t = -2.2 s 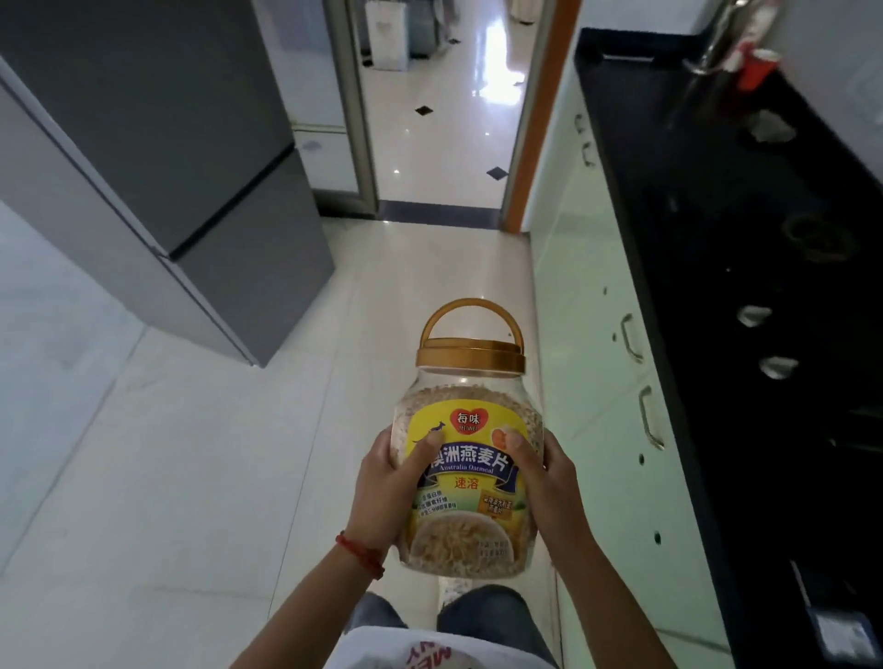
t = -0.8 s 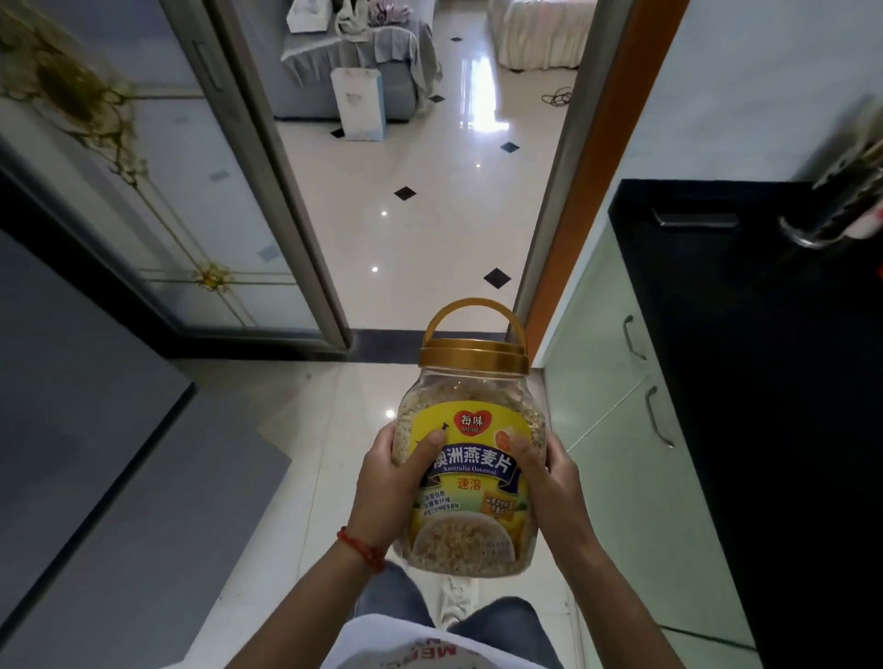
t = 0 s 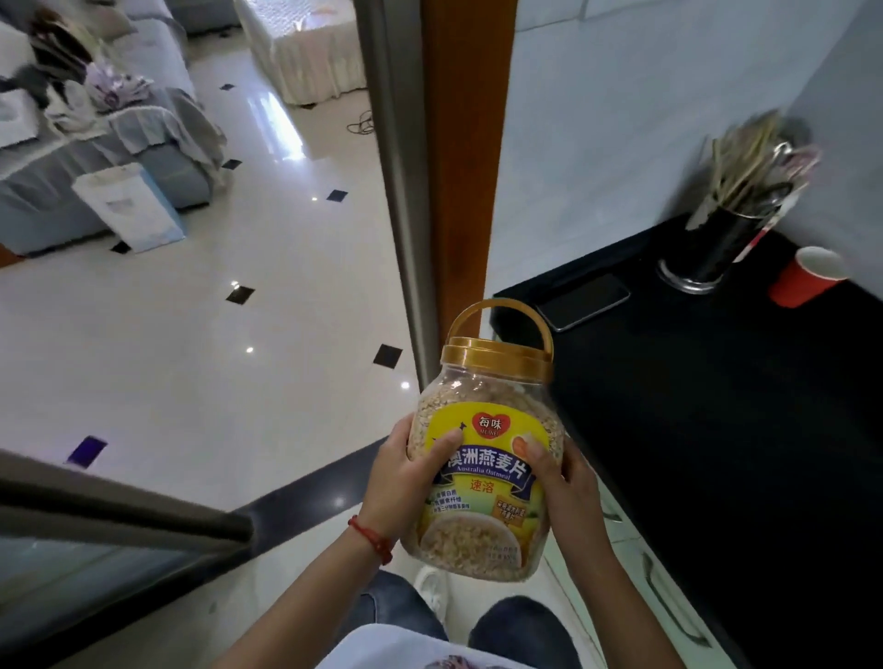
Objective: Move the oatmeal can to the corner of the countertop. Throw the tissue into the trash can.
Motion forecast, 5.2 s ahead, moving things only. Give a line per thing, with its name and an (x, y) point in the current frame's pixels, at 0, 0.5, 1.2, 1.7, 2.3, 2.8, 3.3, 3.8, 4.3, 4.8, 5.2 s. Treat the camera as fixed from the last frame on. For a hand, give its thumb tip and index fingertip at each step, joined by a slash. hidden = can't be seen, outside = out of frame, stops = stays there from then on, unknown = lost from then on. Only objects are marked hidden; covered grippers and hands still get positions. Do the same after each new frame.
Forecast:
oatmeal jar with gold lid and yellow label: (484, 462) (579, 402) (703, 373) (724, 358) (755, 329) (764, 323) (754, 300) (754, 300) hidden hidden hidden
left hand: (462, 438)/(449, 418) (610, 322)/(584, 326) (735, 292)/(730, 283) (741, 294)/(752, 264) (770, 274)/(756, 256) (754, 279)/(737, 265) (732, 392)/(728, 395) outside outside outside unknown
right hand: (517, 452)/(521, 423) (642, 348)/(642, 344) (767, 304)/(797, 307) (753, 337)/(822, 313) (782, 309)/(858, 289) (798, 312)/(831, 314) (778, 519)/(785, 518) outside outside outside unknown

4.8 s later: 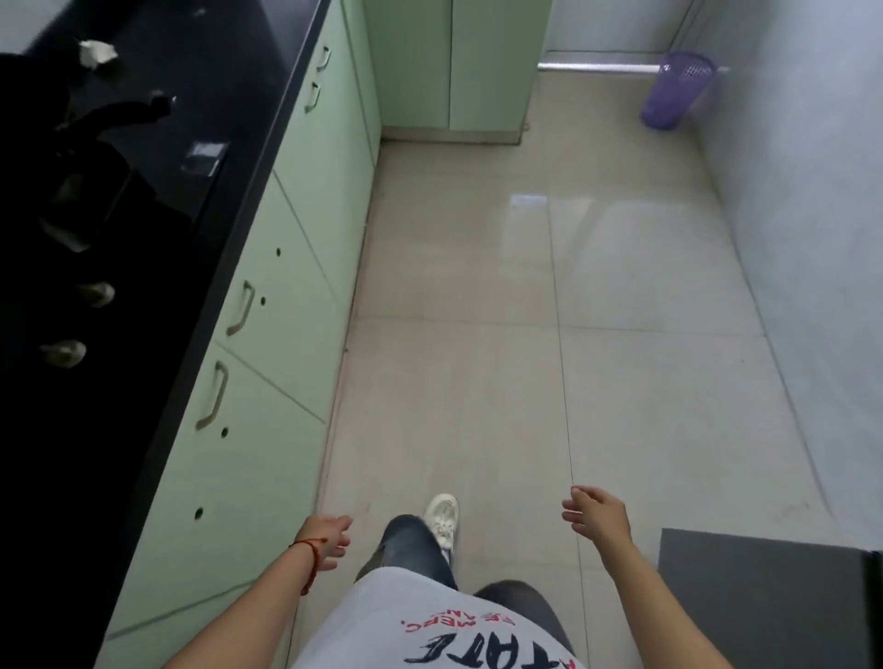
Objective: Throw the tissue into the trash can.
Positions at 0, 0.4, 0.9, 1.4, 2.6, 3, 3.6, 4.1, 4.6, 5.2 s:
crumpled white tissue: (97, 54) (97, 54) (97, 54) (97, 54) (97, 54) (97, 54) (97, 54) (95, 57) (127, 61) (266, 19)
left hand: (351, 518)/(351, 527) (440, 316)/(440, 324) (453, 254)/(455, 261) (439, 150)/(444, 150) (384, 156)/(390, 147) (307, 100)/(310, 109) (239, 85)/(227, 103) (240, 91)/(218, 99) (240, 89)/(217, 98) (253, 98)/(232, 102)
right hand: (574, 492)/(568, 488) (617, 409)/(612, 413) (615, 230)/(611, 234) (574, 131)/(571, 134) (390, 83)/(386, 81) (348, 67)/(344, 71) (184, 18)/(172, 17) (97, 49)/(72, 41) (125, 48)/(115, 50) (269, 14)/(257, 5)

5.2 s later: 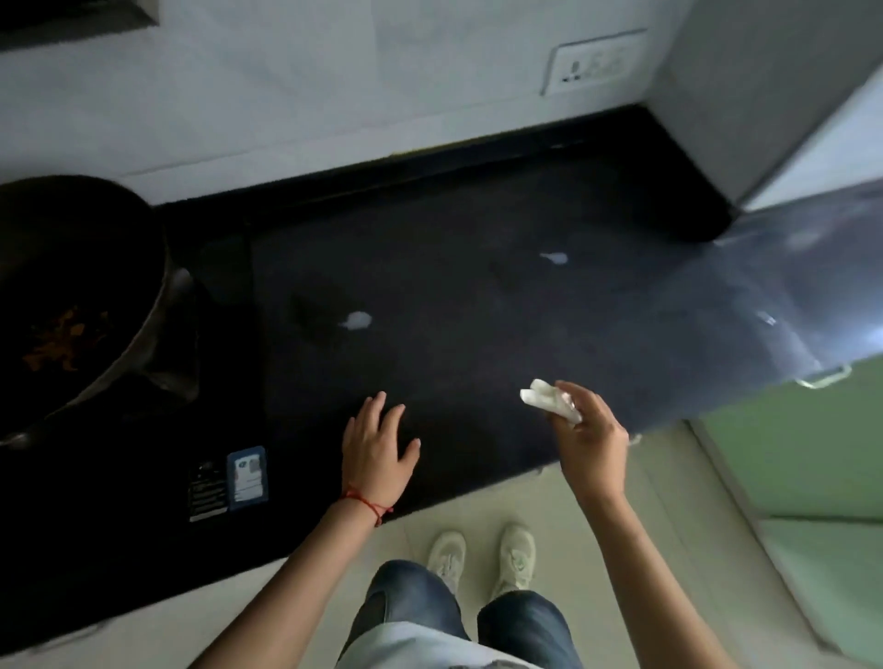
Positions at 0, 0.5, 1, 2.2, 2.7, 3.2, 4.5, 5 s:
crumpled white tissue: (550, 400) outside outside outside outside outside outside outside
left hand: (411, 445)/(398, 413) (614, 614)/(609, 592) outside outside outside outside outside outside
right hand: (551, 411)/(553, 387) outside outside outside outside outside outside outside

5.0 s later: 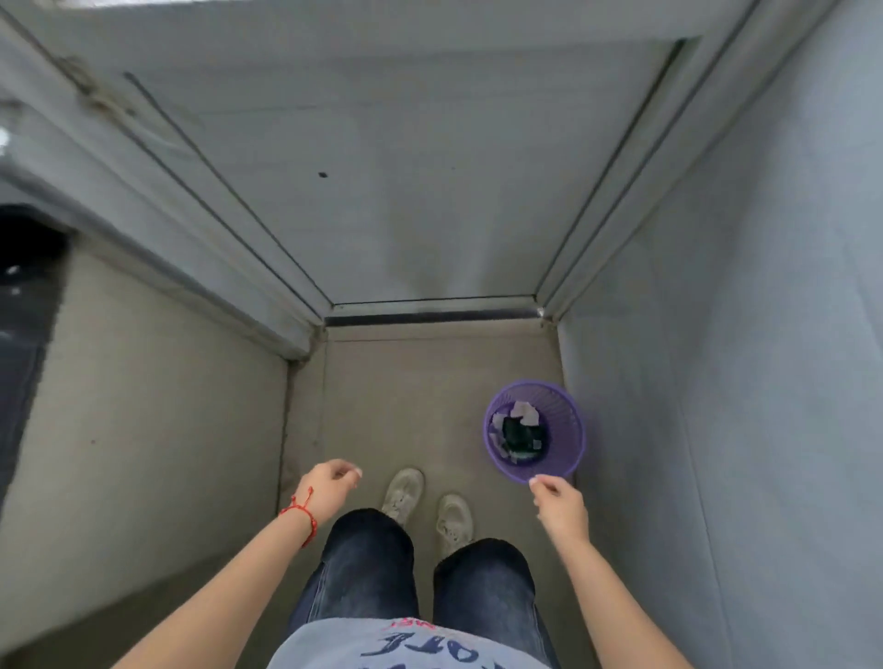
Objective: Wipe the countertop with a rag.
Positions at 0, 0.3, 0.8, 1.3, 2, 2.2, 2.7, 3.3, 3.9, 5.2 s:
left hand: (357, 471)/(364, 477) (277, 574)/(284, 578) outside outside outside outside outside outside unknown
right hand: (530, 480)/(529, 481) (470, 479)/(470, 481) (319, 521)/(323, 521) outside outside outside outside outside unknown

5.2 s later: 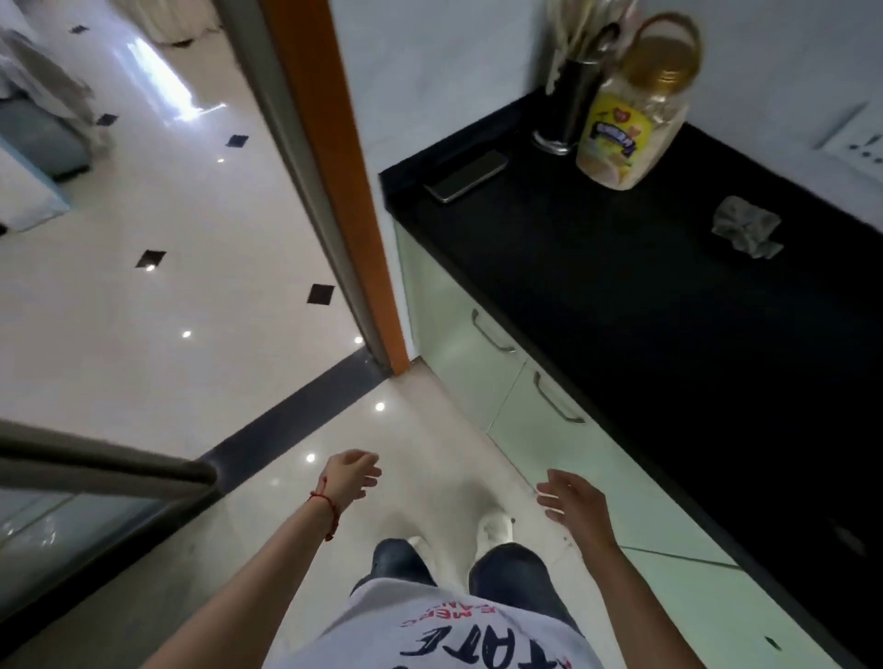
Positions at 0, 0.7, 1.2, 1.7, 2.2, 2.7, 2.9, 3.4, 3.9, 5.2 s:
gray cloth rag: (746, 226) (746, 226) (746, 226) (739, 217) (715, 267) (715, 520) outside outside outside hidden
left hand: (376, 455)/(380, 461) (587, 285)/(573, 278) (591, 296)/(592, 277) (594, 296)/(596, 275) (592, 293)/(595, 278) (645, 373)/(636, 372) (655, 496)/(669, 495) outside outside outside
right hand: (548, 477)/(542, 476) (695, 320)/(693, 308) (722, 244)/(752, 229) (729, 229)/(745, 206) (708, 281)/(735, 264) (685, 521)/(725, 519) outside outside outside unknown

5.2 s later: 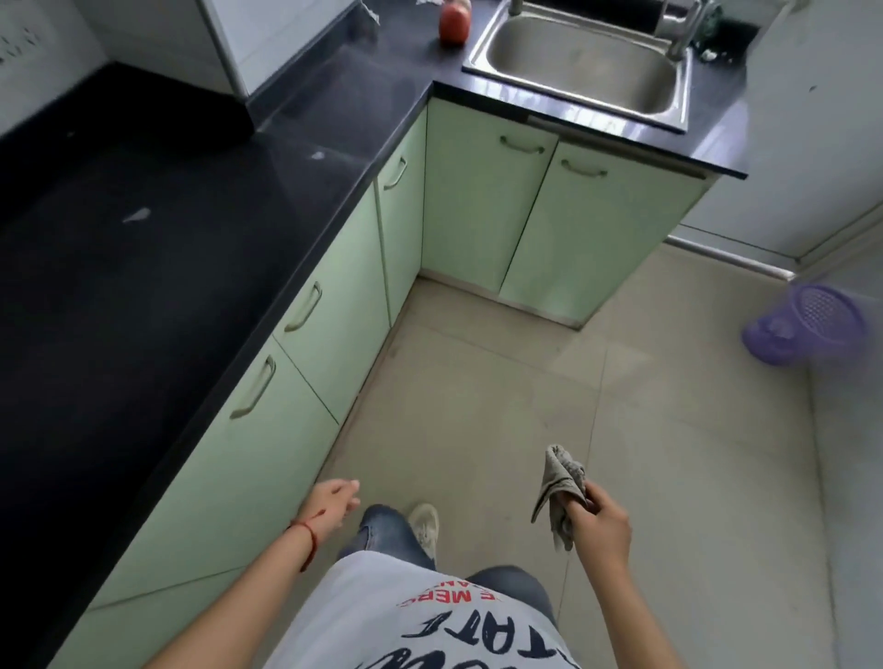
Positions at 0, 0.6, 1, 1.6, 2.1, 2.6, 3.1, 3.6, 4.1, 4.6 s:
gray cloth rag: (560, 492) (493, 263) (405, 133) (323, 151) (306, 134) (223, 147) (115, 197) (119, 206) (94, 228) outside
left hand: (357, 483)/(361, 493) (347, 328)/(357, 328) (334, 241)/(331, 247) (296, 234)/(275, 226) (295, 234)/(277, 223) (226, 233)/(212, 260) (215, 284)/(181, 294) (215, 284)/(177, 291) (205, 294)/(169, 305) (110, 404)/(72, 436)
right hand: (563, 496)/(560, 496) (499, 277)/(494, 273) (414, 147)/(412, 151) (342, 181)/(317, 157) (327, 154)/(298, 148) (253, 160)/(211, 151) (150, 210)/(104, 215) (153, 216)/(121, 233) (127, 236)/(92, 253) outside

